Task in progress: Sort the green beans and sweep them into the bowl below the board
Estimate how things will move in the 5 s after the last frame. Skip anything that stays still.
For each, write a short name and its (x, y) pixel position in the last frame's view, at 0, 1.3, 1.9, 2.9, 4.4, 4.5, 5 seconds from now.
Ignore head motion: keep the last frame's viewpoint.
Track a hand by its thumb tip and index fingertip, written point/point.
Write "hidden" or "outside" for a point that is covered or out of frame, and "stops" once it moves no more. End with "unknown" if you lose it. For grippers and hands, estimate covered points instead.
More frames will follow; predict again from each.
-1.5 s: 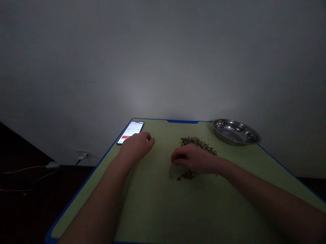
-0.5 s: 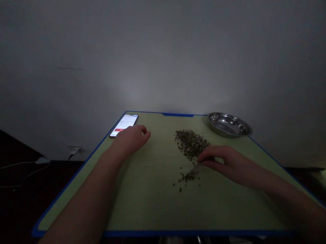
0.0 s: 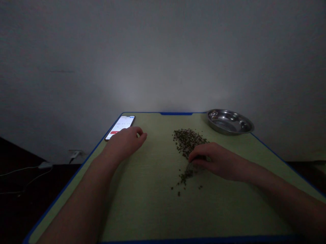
clear plastic protractor: (194, 169) (195, 179) (192, 170) (191, 170) (162, 147) (162, 148) (159, 159)
right hand: (194, 162)/(190, 165) (194, 170)/(187, 174) (192, 164)/(186, 165) (191, 163)/(185, 164) (164, 141)/(158, 140) (163, 143)/(156, 142) (158, 154)/(152, 153)

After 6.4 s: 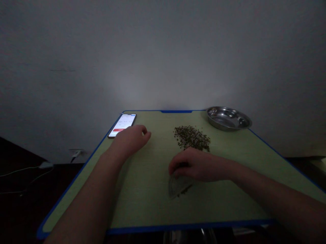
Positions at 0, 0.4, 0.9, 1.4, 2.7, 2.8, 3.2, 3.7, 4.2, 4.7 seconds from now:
clear plastic protractor: (180, 186) (203, 163) (196, 176) (192, 191) (196, 208) (196, 208) (198, 208) (199, 211) (229, 165) (200, 124)
right hand: (177, 174)/(169, 179) (197, 157)/(194, 157) (191, 166)/(186, 167) (185, 180)/(178, 182) (189, 196)/(184, 199) (189, 196)/(184, 198) (191, 197)/(186, 199) (193, 201)/(187, 205) (226, 153)/(216, 146) (206, 120)/(201, 120)

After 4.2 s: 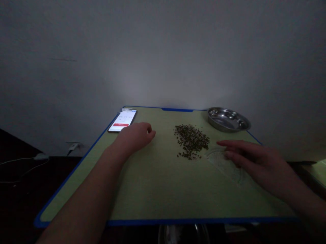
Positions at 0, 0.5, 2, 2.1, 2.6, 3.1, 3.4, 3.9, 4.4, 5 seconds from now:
clear plastic protractor: (227, 165) (200, 124) (204, 139) (205, 139) (210, 143) (214, 144) (223, 151) (215, 144) (213, 146) (215, 153)
left hand: (155, 132)/(149, 135) (154, 132)/(150, 136) (161, 131)/(157, 137) (161, 132)/(157, 138) (161, 132)/(157, 138) (161, 133)/(157, 138) (162, 133)/(157, 139) (162, 134)/(157, 139) stops
right hand: (225, 153)/(216, 146) (207, 120)/(202, 120) (203, 137)/(198, 139) (205, 138)/(201, 139) (207, 141)/(205, 143) (209, 140)/(207, 142) (219, 148)/(220, 149) (212, 141)/(211, 143) (209, 142)/(208, 145) (209, 148)/(209, 149)

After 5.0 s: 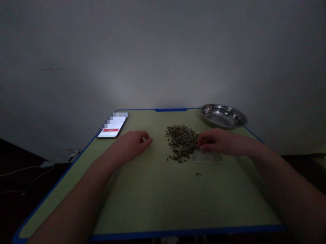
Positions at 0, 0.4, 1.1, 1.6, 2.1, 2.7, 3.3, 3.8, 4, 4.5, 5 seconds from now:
clear plastic protractor: (208, 155) (210, 161) (210, 185) (207, 207) (202, 216) (192, 162) (187, 163) (192, 153) (189, 161) (189, 158) (191, 154)
right hand: (201, 149)/(202, 151) (204, 154)/(202, 156) (202, 174)/(203, 177) (198, 193)/(202, 196) (192, 202)/(194, 204) (187, 151)/(190, 155) (183, 155)/(183, 156) (188, 145)/(189, 146) (185, 151)/(185, 155) (184, 149)/(185, 152) (186, 144)/(188, 147)

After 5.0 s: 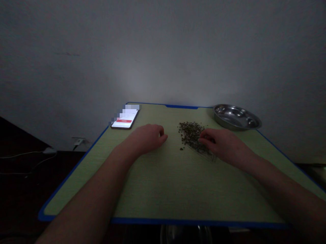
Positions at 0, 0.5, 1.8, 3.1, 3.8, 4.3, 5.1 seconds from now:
clear plastic protractor: (205, 150) (202, 151) (198, 144) (198, 145) (195, 142) (189, 140) (178, 153)
left hand: (166, 136)/(162, 138) (167, 136)/(162, 138) (166, 137)/(162, 139) (166, 138)/(161, 140) (166, 138)/(161, 140) (165, 137)/(160, 139) (161, 132)/(155, 134)
right hand: (201, 140)/(201, 143) (198, 141)/(198, 145) (195, 134)/(195, 137) (194, 136)/(194, 138) (192, 133)/(192, 136) (186, 132)/(186, 135) (174, 145)/(173, 146)

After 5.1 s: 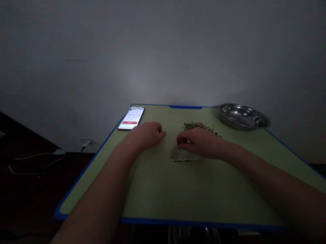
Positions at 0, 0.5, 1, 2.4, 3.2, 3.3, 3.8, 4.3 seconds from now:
clear plastic protractor: (184, 153) (181, 171) (190, 189) (207, 208) (210, 209) (210, 209) (209, 211) (226, 177)
right hand: (180, 146)/(179, 147) (176, 161)/(176, 163) (183, 178)/(183, 178) (197, 191)/(198, 194) (201, 196)/(203, 198) (202, 196)/(204, 199) (203, 199)/(205, 202) (220, 162)/(224, 169)

